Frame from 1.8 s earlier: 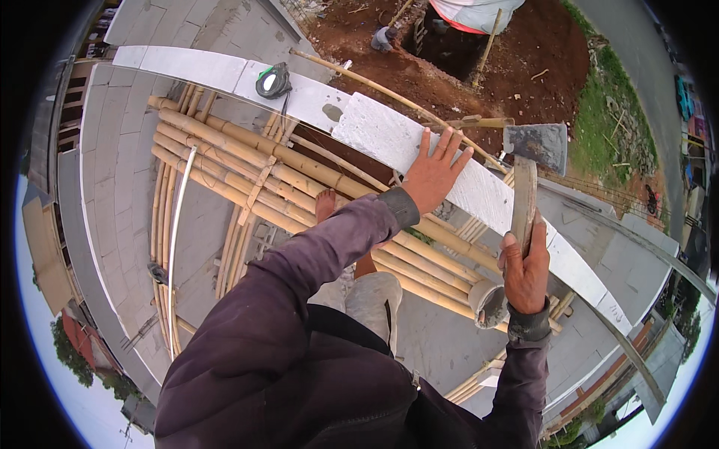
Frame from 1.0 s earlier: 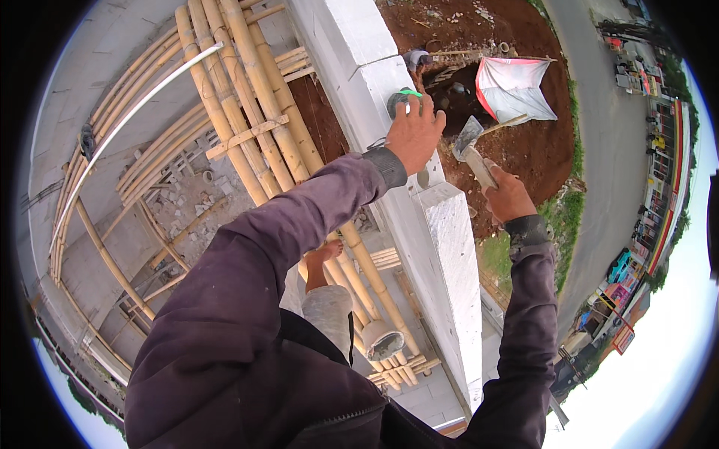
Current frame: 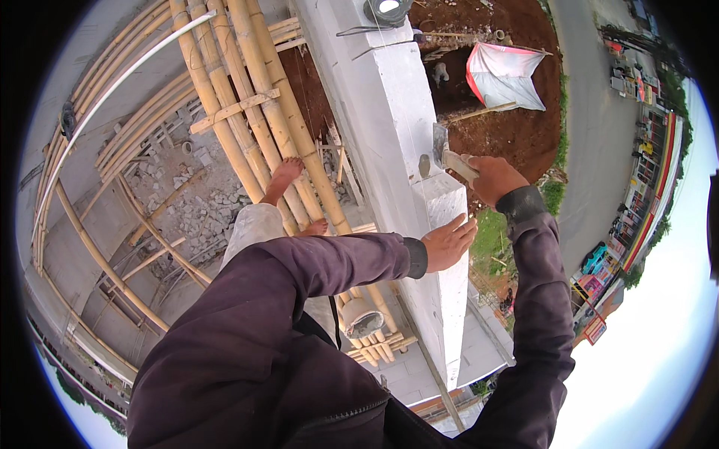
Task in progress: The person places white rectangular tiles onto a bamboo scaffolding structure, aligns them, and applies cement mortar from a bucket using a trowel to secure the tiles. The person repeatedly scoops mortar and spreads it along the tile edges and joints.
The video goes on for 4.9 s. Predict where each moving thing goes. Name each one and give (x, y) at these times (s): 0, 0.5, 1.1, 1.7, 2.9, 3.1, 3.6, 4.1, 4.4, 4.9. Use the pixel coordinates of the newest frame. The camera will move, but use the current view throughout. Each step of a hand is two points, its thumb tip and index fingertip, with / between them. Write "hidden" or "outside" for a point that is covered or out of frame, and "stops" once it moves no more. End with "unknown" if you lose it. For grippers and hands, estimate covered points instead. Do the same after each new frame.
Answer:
hatchet with wooden handle: (451, 158) (437, 182) (501, 201) (477, 317) (508, 278) stops
white mortar bucket: (362, 319) (362, 319) (362, 319) (362, 319) (362, 319) (362, 319) (362, 319) (362, 319) (382, 313) (398, 330)
oval-bladed trowel: hidden hidden hidden (375, 307) (375, 307) (375, 307) (375, 307) (374, 309) (373, 313) (385, 333)
left hand: (452, 250)/(471, 235) (449, 252)/(467, 234) (469, 233)/(489, 214) (477, 301)/(502, 289) (498, 293)/(512, 292) (500, 299)/(514, 295) (440, 349)/(445, 350) (394, 319)/(393, 308) (389, 318)/(384, 312) (406, 334)/(408, 329)
right hand: (478, 177)/(469, 157) (465, 200)/(457, 181) (482, 250)/(501, 241) (461, 326)/(462, 328) (365, 373)/(361, 371) (341, 361)/(338, 360) (380, 361)/(376, 357) (380, 324)/(378, 322) (380, 326)/(377, 327) (394, 347)/(391, 346)

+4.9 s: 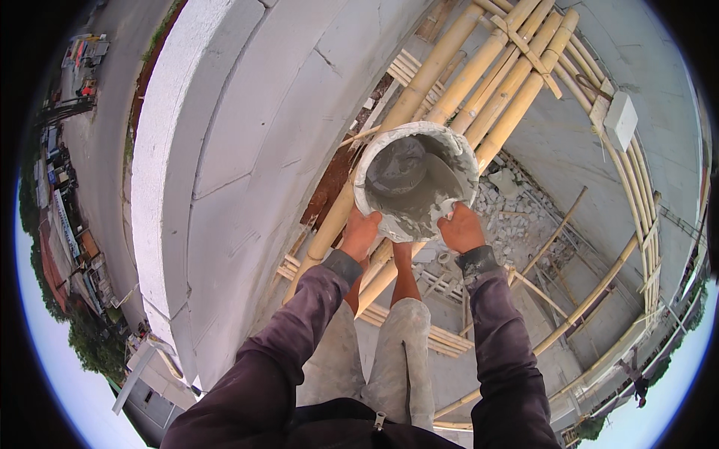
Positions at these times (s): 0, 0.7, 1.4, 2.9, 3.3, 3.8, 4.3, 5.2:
white mortar bucket: (416, 182) (461, 21) hidden hidden hidden hidden (351, 294) (291, 294)
oval-bladed trowel: (445, 195) hidden hidden hidden hidden hidden (396, 424) (250, 53)

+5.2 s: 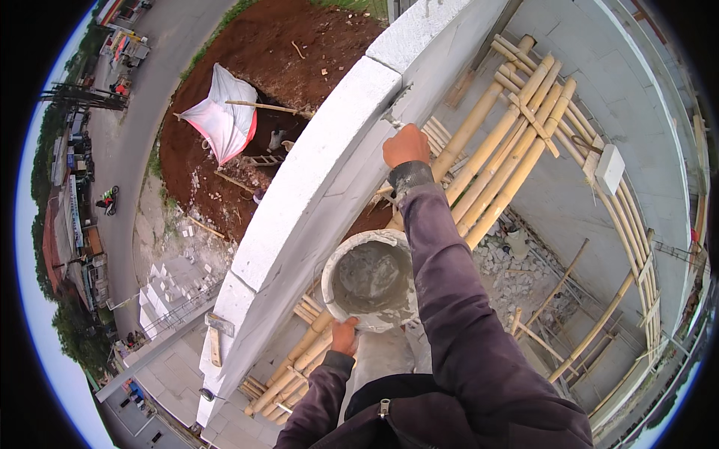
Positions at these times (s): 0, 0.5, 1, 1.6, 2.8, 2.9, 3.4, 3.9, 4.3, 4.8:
white mortar bucket: (373, 281) (379, 276) (379, 279) (376, 277) (413, 236) (418, 231) (410, 221) (413, 254) (400, 262) (403, 242)
oval-bladed trowel: (395, 110) (415, 110) (400, 118) (388, 111) (441, 229) (434, 235) (459, 197) (411, 81) (424, 61) (444, 92)
left hand: (356, 320)/(353, 306) (361, 315)/(358, 301) (362, 315)/(360, 301) (362, 313)/(358, 298) (391, 272)/(367, 237) (396, 272)/(372, 234) (391, 255)/(377, 230) (393, 289)/(373, 262) (383, 297)/(360, 272) (385, 276)/(368, 250)
right hand: (392, 141)/(401, 138) (413, 152)/(419, 145) (404, 160)/(410, 154) (389, 154)/(399, 149) (458, 245)/(459, 238) (449, 246)/(450, 235) (470, 239)/(467, 230) (433, 66)/(448, 89) (448, 54)/(458, 73) (481, 119)/(485, 130)

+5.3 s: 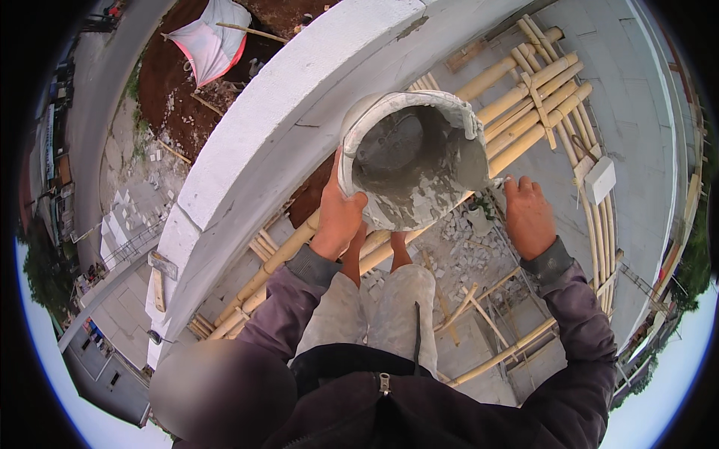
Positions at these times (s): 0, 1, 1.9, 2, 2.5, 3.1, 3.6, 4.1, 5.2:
white mortar bucket: (412, 159) (423, 156) (418, 153) (420, 150) (430, 158) (410, 160) (361, 194) (309, 236) (307, 234)
oval-bladed trowel: (472, 168) (402, 167) (411, 208) (409, 204) (426, 174) (419, 180) (391, 107) (355, 62) (358, 51)
left hand: (361, 197)/(347, 149) (368, 193)/(361, 152) (361, 186)/(355, 134) (362, 186)/(357, 133) (380, 201)/(370, 144) (369, 201)/(362, 178) (333, 229)/(329, 212) (286, 272)/(285, 250) (283, 269)/(280, 248)
right hand: (512, 203)/(510, 178) (428, 212)/(431, 193) (427, 251)/(429, 239) (421, 249)/(423, 238) (457, 206)/(454, 191) (445, 211)/(443, 192) (383, 157)/(394, 142) (342, 112)/(359, 104) (347, 80)/(358, 80)

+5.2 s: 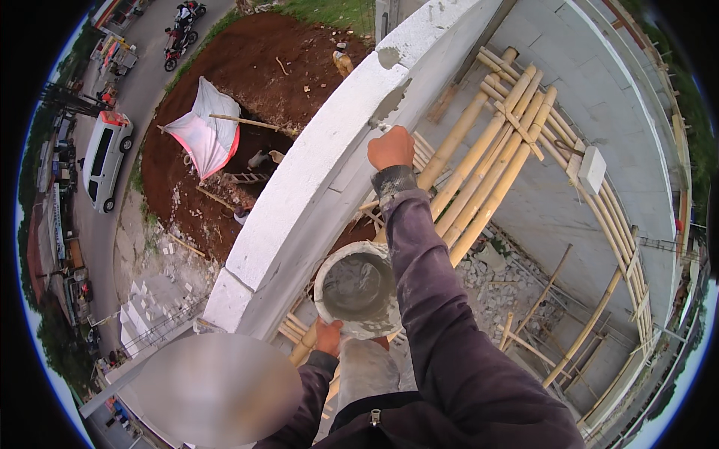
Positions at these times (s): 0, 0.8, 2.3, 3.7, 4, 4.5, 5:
white mortar bucket: (359, 288) (371, 287) (368, 288) (378, 288) (373, 292) (372, 287) (370, 294)
oval-bladed trowel: (382, 118) (388, 143) (387, 123) (427, 100) (389, 148) (401, 134) (385, 143)
left hand: (341, 323)/(335, 306) (351, 319)/(345, 302) (349, 322)/(345, 305) (357, 321)/(350, 305) (355, 323)/(348, 307) (353, 321)/(347, 305) (350, 327)/(341, 308)
right hand: (380, 142)/(387, 141) (392, 185)/(403, 167) (385, 162)/(392, 156) (427, 129)/(429, 124) (400, 169)/(403, 163) (399, 163)/(400, 154) (375, 181)/(374, 181)

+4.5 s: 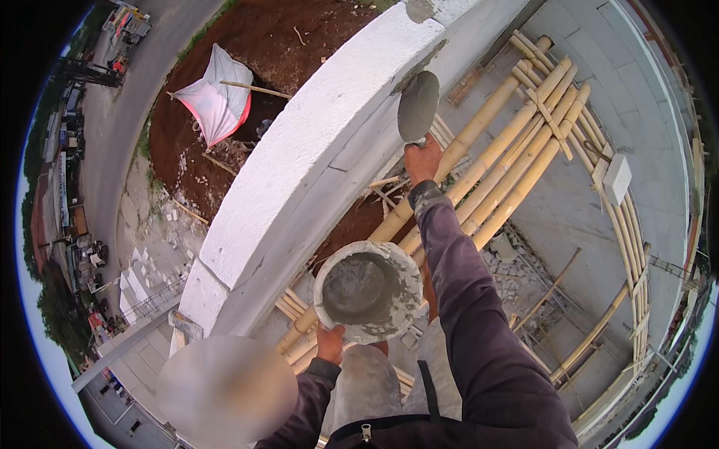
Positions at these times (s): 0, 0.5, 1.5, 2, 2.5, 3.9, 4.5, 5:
white mortar bucket: (367, 291) (364, 301) (358, 289) (397, 269) (425, 258) (344, 317) (335, 319) (336, 321)
oval-bladed trowel: (418, 111) (398, 117) (352, 197) (412, 254) (387, 260) (364, 176) (376, 165) (364, 147)
left hand: (343, 329)/(337, 309) (338, 337)/(329, 313) (338, 325)/(332, 301) (360, 306)/(348, 269) (378, 297)/(375, 268) (311, 348)/(309, 324) (303, 350)/(300, 327) (305, 350)/(302, 326)
right hand: (413, 146)/(414, 135) (380, 167)/(379, 167) (367, 255)/(376, 243) (435, 273)/(442, 264) (424, 274)/(424, 264) (376, 224)/(377, 227) (375, 215)/(380, 224) (360, 193)/(375, 197)

